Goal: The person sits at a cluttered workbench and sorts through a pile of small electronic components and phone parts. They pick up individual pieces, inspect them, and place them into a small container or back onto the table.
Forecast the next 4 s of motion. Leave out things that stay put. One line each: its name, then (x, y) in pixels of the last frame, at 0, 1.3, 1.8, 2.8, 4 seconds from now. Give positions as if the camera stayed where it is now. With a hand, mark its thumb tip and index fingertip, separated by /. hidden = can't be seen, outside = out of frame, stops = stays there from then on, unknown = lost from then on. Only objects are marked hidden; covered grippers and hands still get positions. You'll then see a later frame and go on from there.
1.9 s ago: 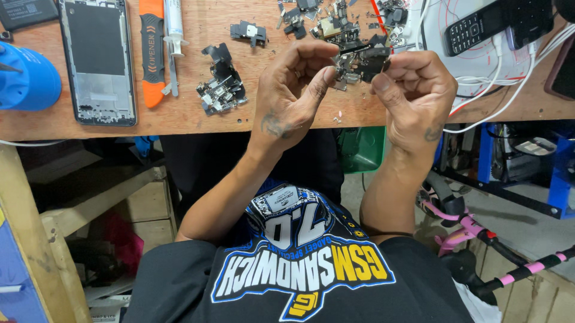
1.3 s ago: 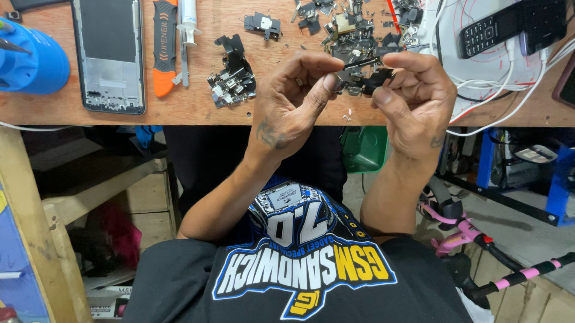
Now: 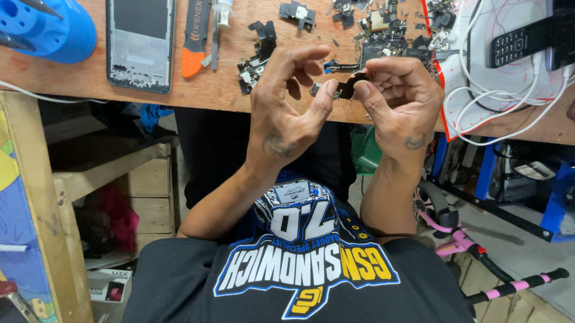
black flex cable assembly: (350, 86) (269, 65) (238, 54) (277, 53) (277, 53)
thin black strip: hidden (192, 64) (195, 71) (386, 109) (386, 109)
left hand: (333, 85)/(324, 52) (197, 70)/(191, 64) (202, 76)/(194, 69) (351, 109)/(354, 99) (350, 101)/(353, 92)
right hand: (359, 84)/(375, 67) (283, 62)/(284, 47) (255, 66)/(247, 45) (395, 105)/(397, 94) (453, 40)/(464, 35)

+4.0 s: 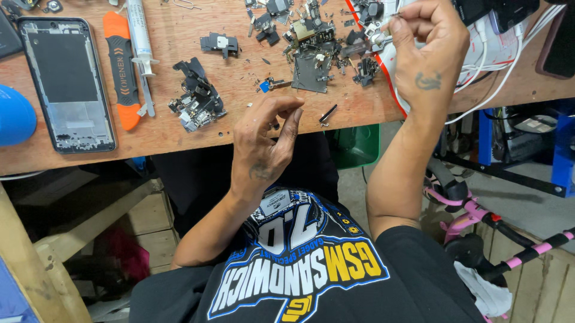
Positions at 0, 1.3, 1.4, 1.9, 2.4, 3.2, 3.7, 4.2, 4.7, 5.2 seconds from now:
thin black strip: (328, 113) (328, 113) (328, 113) (328, 113) (332, 114) (396, 147) hidden hidden hidden hidden
small narrow flex cable: (388, 25) (318, 86) (320, 95) (304, 111) (304, 104) (304, 104) (304, 104) (304, 104) hidden hidden
left hand: (298, 111)/(298, 103) (314, 99)/(317, 92) (308, 98)/(316, 90) (302, 98)/(304, 90) (301, 91)/(301, 81) (334, 120)/(335, 114) (356, 154)/(359, 147) (339, 143)/(340, 133) (335, 115)/(335, 105) (338, 109)/(338, 99)
right hand: (394, 21)/(404, 14) (328, 100)/(333, 86) (330, 97)/(334, 86) (341, 93)/(342, 81) (342, 111)/(340, 101) (401, 150)/(405, 139) (395, 132)/(397, 121) (361, 73)/(375, 63) (375, 67)/(387, 49) (367, 69)/(375, 61)

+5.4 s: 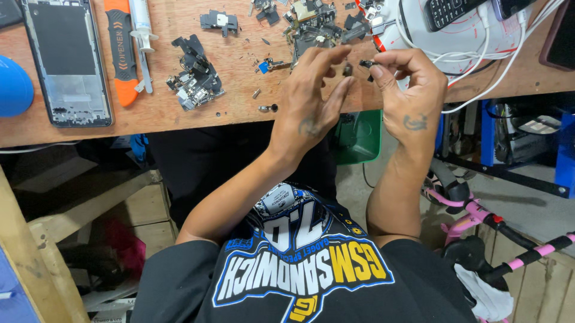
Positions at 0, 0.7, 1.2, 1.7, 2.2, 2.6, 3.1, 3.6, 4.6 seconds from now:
small camera module with flex cable: (368, 66) (354, 75) (351, 79) (360, 77) (361, 69) (348, 72) (335, 76) (230, 82) hidden
left hand: (350, 82)/(348, 51) (346, 80)/(350, 63) (345, 84)/(345, 67) (347, 89)/(349, 76) (353, 76)/(353, 63) (339, 81)/(339, 70) (331, 80)/(331, 74) (241, 83)/(232, 64) (146, 83)/(130, 76)
right hand: (371, 67)/(380, 60) (363, 72)/(372, 62) (360, 80)/(371, 68) (373, 67)/(383, 65) (376, 60)/(381, 59) (364, 79)/(373, 63) (344, 86)/(356, 69) (253, 93)/(253, 70) outside

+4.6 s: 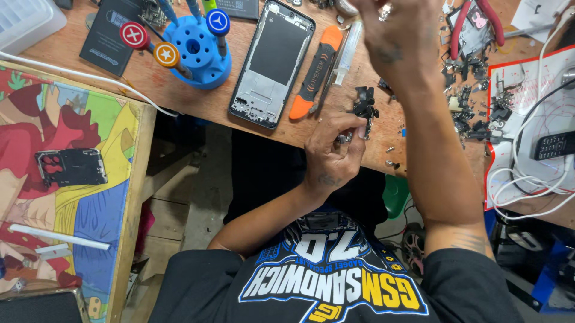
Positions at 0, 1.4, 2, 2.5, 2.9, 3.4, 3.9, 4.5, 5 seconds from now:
flat black rectangular module: hidden (490, 150) (502, 165) (508, 166) (511, 166) (514, 182) (498, 193) stops
left hand: (362, 127)/(360, 120) (443, 167)/(451, 162) (506, 177)/(523, 154) (502, 174)/(521, 154) (512, 170)/(532, 152) (517, 174)/(519, 167) (516, 186)/(518, 181) (480, 201)/(518, 189) (478, 199)/(511, 192)
right hand: (374, 5)/(379, 5) (493, 159)/(510, 151) (505, 172)/(517, 170) (520, 174)/(508, 174) (529, 175)/(512, 180) (535, 189)/(514, 191) (491, 207)/(480, 196) (483, 203)/(477, 196) (498, 201)/(514, 185)

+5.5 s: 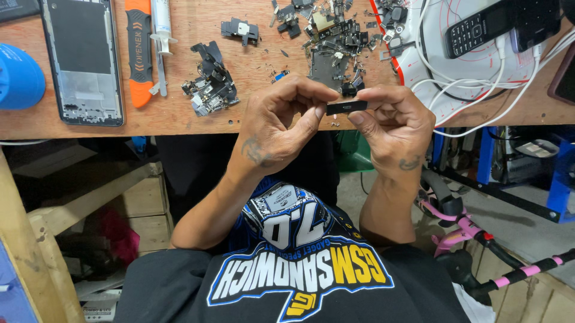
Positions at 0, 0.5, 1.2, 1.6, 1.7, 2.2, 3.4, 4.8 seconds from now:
flat black rectangular module: (347, 107) (342, 103) (336, 108) (333, 109) (333, 110) (325, 105) outside (235, 1)
left hand: (322, 110)/(332, 97) (318, 105)/(324, 92) (315, 110)/(317, 101) (316, 113)/(321, 98) (316, 113)/(320, 99) (307, 106)/(311, 94) (277, 89)/(275, 80) (283, 89)/(282, 82)
right hand: (351, 113)/(367, 95) (346, 110)/(359, 92) (351, 113)/(352, 105) (355, 108)/(352, 113) (356, 106)/(353, 116) (348, 100)/(341, 105) outside (360, 51)/(371, 42)

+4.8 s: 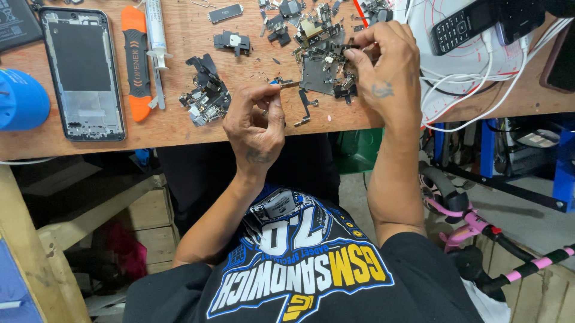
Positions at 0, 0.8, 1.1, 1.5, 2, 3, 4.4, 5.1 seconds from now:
small black speaker module with flex: (349, 49) (352, 67) (359, 67) (361, 67) (357, 74) (360, 66) (340, 74) (331, 76)
left hand: (277, 95)/(276, 88) (344, 70)/(346, 59) (339, 60)/(342, 52) (351, 66)/(351, 55) (351, 61)/(343, 59) (360, 79)/(347, 72) (327, 80)/(331, 63) (318, 79)/(322, 65)
right hand: (349, 52)/(359, 42) (360, 73)/(363, 60) (373, 67)/(373, 55) (372, 70)/(375, 63) (371, 74)/(372, 67) (376, 70)/(377, 63) (348, 83)/(355, 68) (336, 85)/(343, 72)

